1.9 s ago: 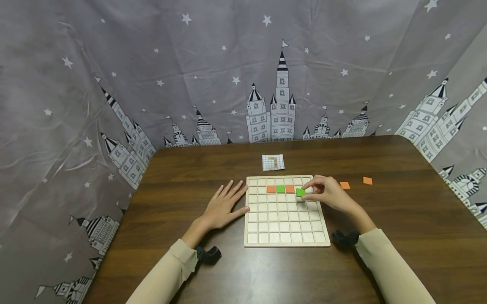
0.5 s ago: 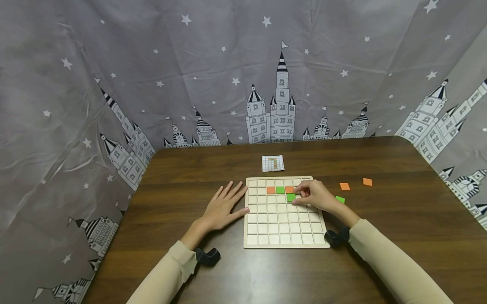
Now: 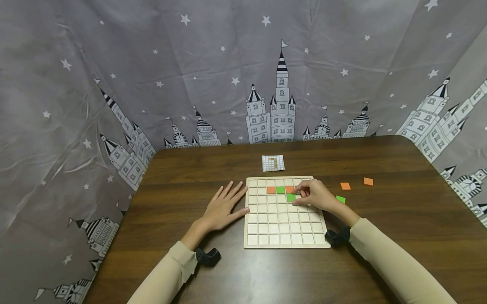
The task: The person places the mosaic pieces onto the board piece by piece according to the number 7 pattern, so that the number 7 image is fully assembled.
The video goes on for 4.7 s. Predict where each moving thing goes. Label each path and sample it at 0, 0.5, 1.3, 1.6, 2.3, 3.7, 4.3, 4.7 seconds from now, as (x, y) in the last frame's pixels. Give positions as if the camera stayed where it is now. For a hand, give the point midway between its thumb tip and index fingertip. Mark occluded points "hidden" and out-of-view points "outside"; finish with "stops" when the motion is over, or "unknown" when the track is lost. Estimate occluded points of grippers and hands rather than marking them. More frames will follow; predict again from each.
orange square mosaic tile: (345, 186) (345, 186) (345, 186) (345, 186) (345, 185) (345, 184) (331, 186) (314, 196)
right hand: (283, 199) (284, 194) (322, 181) (333, 181) (337, 186) (337, 187) (322, 188) (305, 197)

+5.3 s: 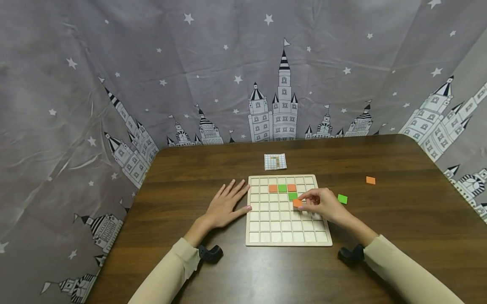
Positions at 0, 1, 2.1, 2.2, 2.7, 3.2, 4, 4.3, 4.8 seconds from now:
green square mosaic tile: (342, 198) (342, 198) (342, 198) (342, 198) (342, 198) (343, 198) (343, 198) (341, 196) (328, 197)
right hand: (289, 204) (286, 206) (304, 193) (309, 191) (328, 191) (333, 197) (332, 199) (331, 197) (318, 200)

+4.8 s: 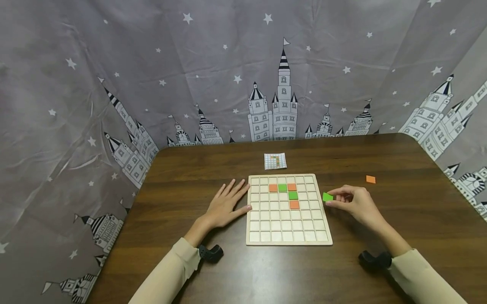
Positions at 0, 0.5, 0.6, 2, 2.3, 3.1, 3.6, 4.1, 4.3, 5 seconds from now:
green square mosaic tile: (328, 197) (309, 206) (306, 208) (296, 214) stops
right hand: (318, 199) (300, 209) (297, 210) (286, 214) (286, 215) (286, 215) (290, 208) (310, 188) (320, 181) (357, 172)

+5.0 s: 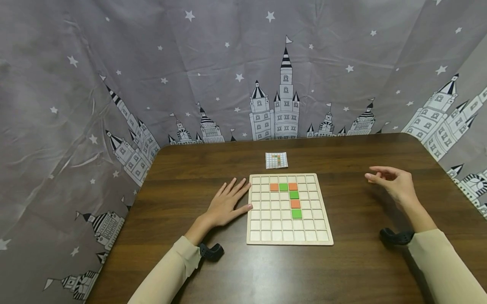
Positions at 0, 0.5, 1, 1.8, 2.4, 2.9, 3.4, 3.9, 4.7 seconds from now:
orange square mosaic tile: (373, 179) (373, 179) (373, 179) (372, 179) (365, 176) (345, 187) (322, 204) (304, 215) (299, 223)
right hand: (359, 173) (363, 173) (363, 179) (363, 180) (356, 178) (336, 190) (313, 205) (295, 216) (291, 223)

